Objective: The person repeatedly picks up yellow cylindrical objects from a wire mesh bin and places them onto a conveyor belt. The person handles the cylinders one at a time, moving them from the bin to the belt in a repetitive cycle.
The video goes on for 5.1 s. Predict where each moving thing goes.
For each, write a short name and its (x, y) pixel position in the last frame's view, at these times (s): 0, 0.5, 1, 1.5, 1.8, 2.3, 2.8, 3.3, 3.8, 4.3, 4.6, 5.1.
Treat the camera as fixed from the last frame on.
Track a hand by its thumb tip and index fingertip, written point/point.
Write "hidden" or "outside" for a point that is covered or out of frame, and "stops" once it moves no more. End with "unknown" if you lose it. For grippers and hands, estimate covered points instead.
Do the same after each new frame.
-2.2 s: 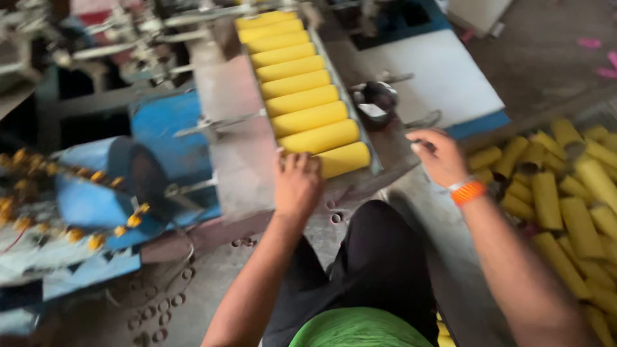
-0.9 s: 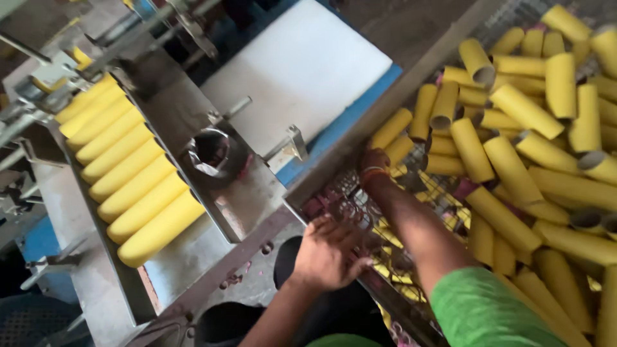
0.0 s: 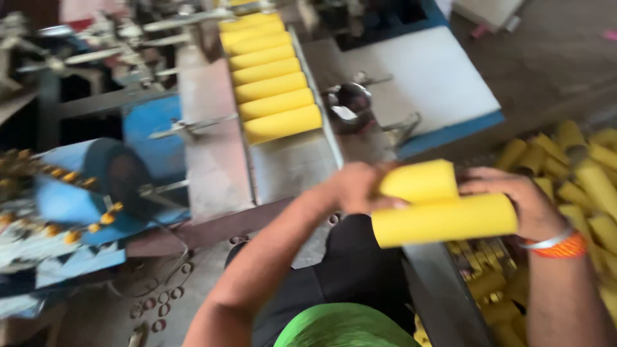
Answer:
yellow cardboard tube: (415, 183) (284, 150) (258, 96) stops
yellow cardboard tube: (443, 220) (341, 170) (310, 172) (273, 124) stops
yellow cardboard tube: hidden hidden hidden (483, 186) (483, 186) (506, 182) (500, 187) (397, 158) (266, 163) (199, 166) stops
yellow cardboard tube: hidden hidden hidden (446, 235) (437, 242) (428, 214) (470, 213) (415, 207) (368, 162) (320, 168) (314, 164) (313, 165)
left hand: (402, 209)/(397, 164) (290, 157)/(283, 132) (307, 195)/(300, 159) (460, 268)/(461, 244) (463, 272)/(464, 247) (460, 268)/(459, 255) (453, 264)/(453, 244) (391, 180)/(384, 122) (297, 167)/(288, 137) (307, 205)/(293, 157) (294, 190)/(290, 152) (289, 186)/(290, 151)
right hand: (476, 211)/(464, 191) (377, 146)/(368, 139) (462, 176)/(458, 168) (471, 250)/(479, 241) (463, 235)/(482, 231) (464, 203)/(467, 200) (509, 207)/(517, 196) (454, 143)/(464, 119) (417, 122)/(425, 113) (366, 128)/(369, 123) (358, 132)/(365, 126) (357, 140)/(367, 130)

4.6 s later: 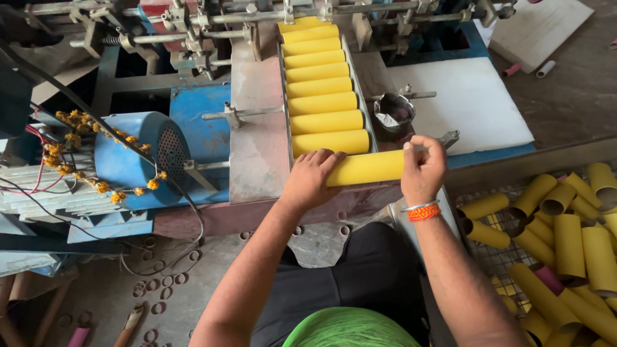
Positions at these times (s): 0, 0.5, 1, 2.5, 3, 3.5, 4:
yellow cardboard tube: (362, 169) (359, 170) (360, 169) (367, 170) (367, 169) (359, 183) (342, 167)
left hand: (339, 189)/(344, 153) (334, 186)/(343, 152) (335, 186)/(342, 153) (337, 189)/(344, 155) (337, 187)/(344, 155) (332, 203)/(337, 170) (327, 188)/(319, 166)
right hand: (407, 145)/(415, 141) (404, 154)/(414, 146) (402, 165)/(410, 151) (407, 167)/(411, 154) (406, 166)/(409, 154) (386, 182)/(395, 164) (363, 175)/(376, 156)

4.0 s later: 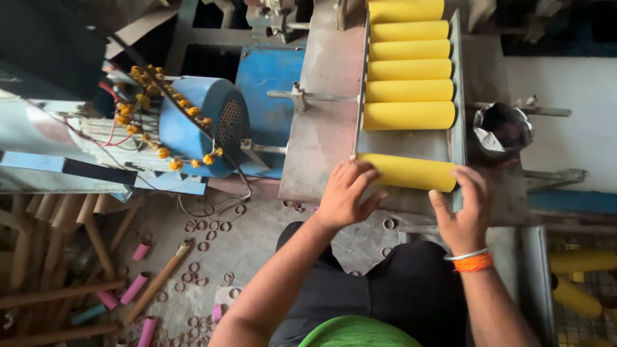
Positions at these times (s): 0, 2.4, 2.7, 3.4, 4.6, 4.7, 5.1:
yellow cardboard tube: (406, 173) (421, 65) stops
yellow cardboard tube: hidden hidden hidden hidden hidden outside (400, 128)
yellow cardboard tube: hidden hidden hidden hidden outside outside (399, 155)
left hand: (383, 197)/(380, 172) (368, 218)/(360, 220) (372, 214)/(370, 209) (349, 180)/(352, 174) (405, 202)/(405, 172) (446, 233)/(453, 187) (420, 181)/(433, 136)

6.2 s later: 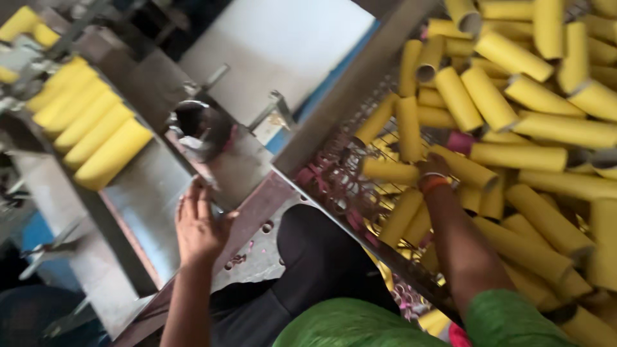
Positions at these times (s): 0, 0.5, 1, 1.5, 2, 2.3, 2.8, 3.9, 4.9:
yellow cardboard tube: (463, 168) (402, 83) (134, 182) (124, 159) (90, 142) (90, 142) (90, 142) (90, 142) hidden
yellow cardboard tube: (391, 173) (399, 122) (164, 202) (147, 174) (103, 163) (103, 163) (103, 163) (103, 163) hidden
yellow cardboard tube: (376, 120) (376, 120) (376, 120) (376, 120) (376, 120) (371, 126) (382, 112) (137, 167) (54, 178)
yellow cardboard tube: (409, 129) hidden hidden hidden (386, 126) (377, 157) hidden (160, 186) (74, 194)
left hand: (238, 211)/(207, 181) (226, 225)/(177, 183) (188, 211)/(131, 165) (151, 193)/(132, 164) (302, 219)/(282, 171) (330, 231)/(317, 182) (331, 227)/(321, 187) (165, 204)/(136, 178) (202, 265)/(168, 236)
right hand: (425, 160)/(438, 152) (432, 98)/(430, 94) (171, 159)/(160, 138) (376, 142)/(377, 131) (375, 143)/(390, 114) (379, 127)/(376, 106) (370, 133)/(368, 128) (325, 134)/(324, 125) (394, 191)/(381, 181)

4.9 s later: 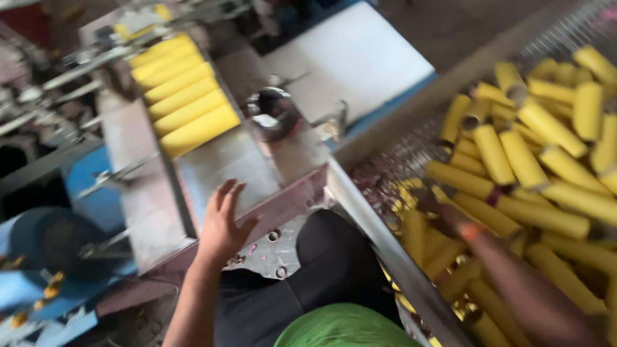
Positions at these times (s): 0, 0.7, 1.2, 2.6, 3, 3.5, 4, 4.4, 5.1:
yellow cardboard tube: hidden (278, 110) (241, 141) (209, 105) (209, 105) (209, 105) hidden hidden hidden
yellow cardboard tube: hidden hidden hidden (470, 215) (306, 132) (221, 132) (200, 106) stops
yellow cardboard tube: hidden hidden hidden (453, 225) (311, 166) (233, 149) (208, 124) stops
yellow cardboard tube: hidden hidden hidden hidden hidden hidden (481, 223) (486, 210) (374, 109)
yellow cardboard tube: hidden hidden hidden hidden hidden hidden (463, 237) (466, 224) (370, 150)
left hand: (257, 219)/(242, 183) (272, 176)/(256, 129) (241, 156)/(237, 127) (276, 217)/(270, 186) (298, 209)/(278, 164) (217, 162)/(215, 144) (257, 188)/(242, 152) (262, 213)/(246, 184) (285, 212)/(258, 169)
right hand: (428, 220)/(417, 208) (292, 125)/(290, 119) (381, 150)/(379, 138) (485, 229)/(484, 221) (349, 146)/(344, 137) (388, 160)/(384, 149) (490, 224)/(513, 218) (489, 225)/(523, 216) (420, 113)/(439, 93)

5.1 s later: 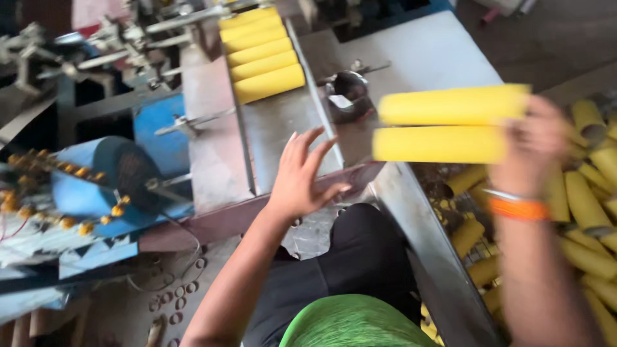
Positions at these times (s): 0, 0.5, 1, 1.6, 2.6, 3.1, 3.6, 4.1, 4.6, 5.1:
yellow cardboard tube: (453, 106) (293, 115) (279, 79) (279, 79) (279, 79) (279, 79) hidden hidden hidden hidden
yellow cardboard tube: (442, 145) (301, 136) (284, 97) (284, 97) (284, 97) (284, 97) hidden hidden hidden hidden
yellow cardboard tube: hidden hidden (490, 214) (488, 196) (296, 149) (293, 119) (280, 111) stops
yellow cardboard tube: (601, 242) (601, 242) (601, 242) (574, 188) (291, 129) (276, 94) stops
yellow cardboard tube: (534, 163) (534, 163) (534, 163) (534, 163) (534, 163) (534, 163) (528, 182) (530, 205) (310, 128) (288, 118)
yellow cardboard tube: (507, 229) (507, 229) (507, 229) (507, 229) (507, 229) (507, 229) (492, 233) (431, 209) (307, 160) (296, 141)
left hand: (344, 188)/(330, 142) (294, 153)/(282, 125) (372, 191)/(376, 152) (345, 217)/(344, 189) (306, 170)/(297, 133) (295, 150)/(286, 113) (434, 235)/(440, 194) (442, 234)/(450, 190) (332, 180)/(324, 125) (281, 155)/(281, 129)
right hand: (501, 117)/(526, 100) (410, 142)/(407, 134) (496, 240)/(519, 233) (508, 202)/(523, 191) (324, 120)/(322, 113) (513, 219)/(519, 211) (460, 210)/(493, 206) (553, 248)/(543, 244) (355, 136)/(348, 127) (465, 168)/(466, 158)

